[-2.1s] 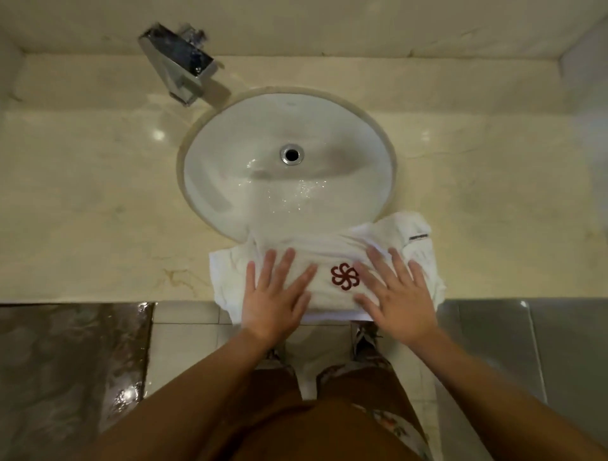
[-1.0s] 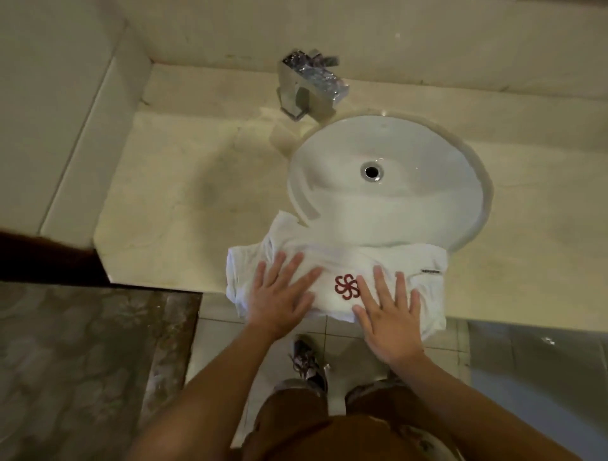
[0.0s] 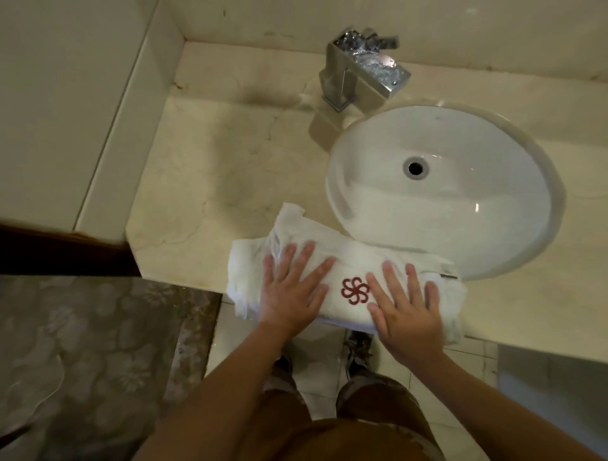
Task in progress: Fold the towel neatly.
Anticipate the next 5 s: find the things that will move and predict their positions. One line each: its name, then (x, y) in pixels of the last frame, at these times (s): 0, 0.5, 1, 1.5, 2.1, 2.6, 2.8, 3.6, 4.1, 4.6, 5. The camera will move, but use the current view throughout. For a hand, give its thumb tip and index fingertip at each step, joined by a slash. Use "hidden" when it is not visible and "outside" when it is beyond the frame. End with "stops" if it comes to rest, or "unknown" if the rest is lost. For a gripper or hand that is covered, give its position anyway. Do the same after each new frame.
white towel with red flower logo: (344, 281) (298, 275) (222, 260) (241, 261) (236, 235) (242, 184) (238, 189) (238, 157) (237, 184) (239, 167) (243, 113)
left hand: (322, 287)/(325, 257) (274, 273)/(284, 247) (189, 255)/(201, 228) (207, 257)/(218, 232) (203, 228)/(212, 203) (213, 176)/(222, 155) (206, 181)/(215, 159) (208, 148)/(215, 127) (207, 174)/(216, 152) (210, 160)/(216, 140) (216, 99)/(221, 82)
right hand: (374, 302)/(377, 274) (331, 293)/(336, 264) (244, 278)/(251, 250) (268, 276)/(276, 252) (262, 241)/(267, 215) (268, 184)/(271, 162) (263, 189)/(268, 166) (258, 160)/(265, 138) (260, 185)/(267, 166) (259, 166)/(268, 147) (259, 110)/(266, 88)

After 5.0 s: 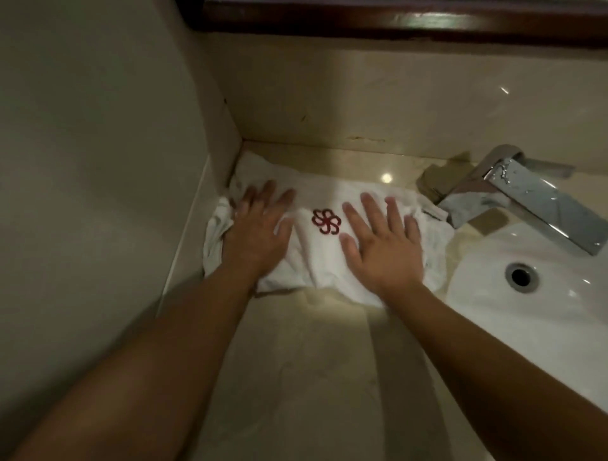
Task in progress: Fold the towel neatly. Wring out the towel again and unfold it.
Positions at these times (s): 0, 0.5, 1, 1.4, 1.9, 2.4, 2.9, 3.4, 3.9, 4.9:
white towel with red flower logo: (321, 232) (336, 199) (329, 198) (329, 285) (392, 448) outside outside outside hidden hidden
left hand: (288, 218)/(288, 191) (311, 200)/(311, 170) (300, 185)/(301, 158) (306, 279)/(299, 248) (392, 427)/(394, 398) (447, 430)/(452, 417) (607, 372)/(601, 328) outside unknown
right hand: (346, 234)/(349, 202) (361, 192)/(373, 164) (352, 200)/(359, 171) (358, 295)/(361, 263) (426, 460)/(411, 428) (490, 400)/(499, 414) outside unknown

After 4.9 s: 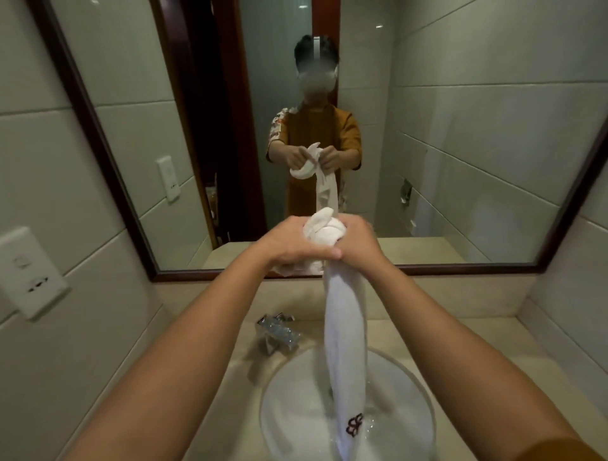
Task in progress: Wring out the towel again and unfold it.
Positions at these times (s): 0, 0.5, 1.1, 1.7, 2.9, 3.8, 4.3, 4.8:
white towel with red flower logo: (342, 304) (334, 237) (309, 287) (306, 275) (328, 259) (316, 268) (320, 249) (322, 272)
left hand: (343, 255)/(334, 229) (329, 177)/(329, 173) (283, 228)/(264, 194) (302, 218)/(295, 212) (328, 214)/(307, 170) (300, 201)/(272, 179) (311, 206)/(278, 183) (308, 249)/(306, 252)
right hand: (315, 239)/(319, 232) (307, 293)/(335, 238) (315, 243)/(306, 243) (326, 268)/(315, 251) (305, 293)/(311, 307) (325, 296)/(299, 298) (342, 248)/(320, 252) (335, 252)/(341, 258)

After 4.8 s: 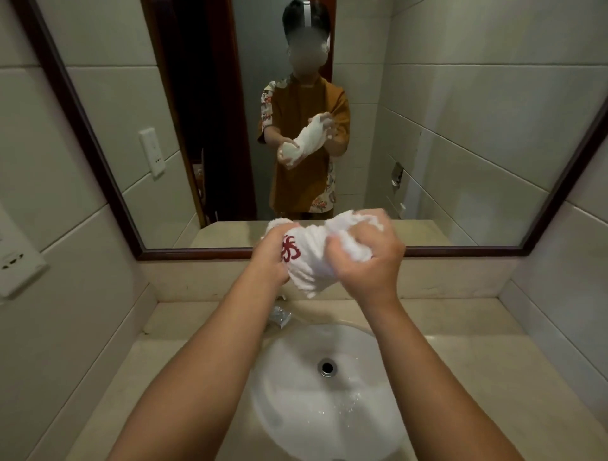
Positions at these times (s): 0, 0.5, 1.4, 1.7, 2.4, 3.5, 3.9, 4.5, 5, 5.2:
white towel with red flower logo: (318, 252) (322, 266) (323, 290) (334, 288) (343, 293) (338, 268) (330, 272) (347, 292) (357, 280) (360, 282)
left hand: (304, 229)/(301, 232) (300, 253)/(313, 257) (297, 268)/(301, 272) (337, 267)/(342, 277) (318, 273)/(331, 281) (325, 236)/(321, 242) unknown
right hand: (333, 231)/(339, 237) (327, 252)/(340, 218) (353, 276)/(357, 275) (326, 284)/(326, 278) (350, 271)/(348, 270) (351, 253)/(347, 249) (308, 311)/(311, 312) (357, 267)/(354, 265) (356, 308)/(373, 289) (373, 288)/(379, 288)

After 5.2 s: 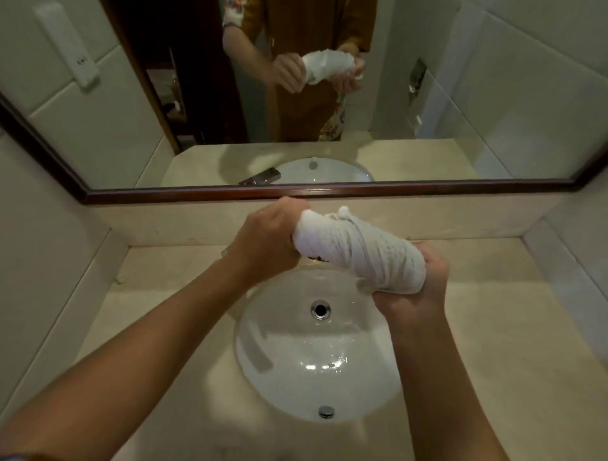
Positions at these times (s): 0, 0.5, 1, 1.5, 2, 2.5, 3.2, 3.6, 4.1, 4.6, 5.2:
white towel with red flower logo: (356, 249) (344, 234) (313, 231) (336, 261) (314, 287) (317, 292) (310, 252) (304, 229) (334, 253) (317, 235) (309, 260)
left hand: (309, 235)/(309, 209) (323, 309)/(321, 291) (320, 307)/(327, 285) (297, 262)/(294, 242) (269, 253)/(280, 236) (268, 296)/(301, 243) (291, 309)/(294, 287) (292, 296)/(305, 259) (293, 269)/(302, 225) (305, 172)/(306, 184) (283, 215)/(293, 220)
right hand: (374, 262)/(381, 262) (368, 190)/(366, 186) (331, 188)/(335, 188) (344, 238)/(305, 265) (344, 337)/(319, 311) (339, 335)/(336, 306) (353, 240)/(341, 224) (327, 220)/(334, 204) (355, 315)/(335, 292) (321, 297)/(316, 277) (312, 294)/(320, 283)

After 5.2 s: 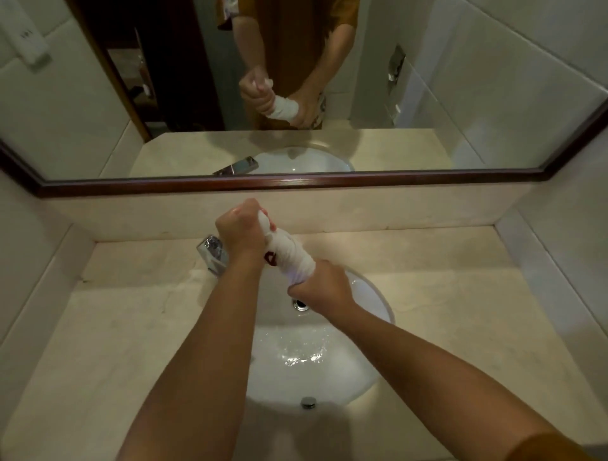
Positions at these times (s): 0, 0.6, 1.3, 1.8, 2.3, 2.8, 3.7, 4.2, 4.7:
white towel with red flower logo: (287, 254) (291, 257) (296, 244) (276, 259) (304, 233) (294, 243) (286, 208) (297, 221) (303, 170)
left hand: (259, 207)/(270, 213) (255, 204)/(265, 215) (238, 215)/(238, 232) (279, 239)/(285, 238) (249, 232)/(306, 253) (294, 302)/(277, 242) (210, 184)/(234, 193) (255, 228)/(251, 203) (285, 200)/(299, 203)
right hand: (292, 289)/(300, 276) (319, 240)/(302, 263) (336, 215)/(338, 223) (279, 244)/(283, 247) (333, 181)/(335, 188) (311, 179)/(315, 170) (373, 203)/(360, 174) (348, 148)/(340, 155) (368, 63)/(310, 45)

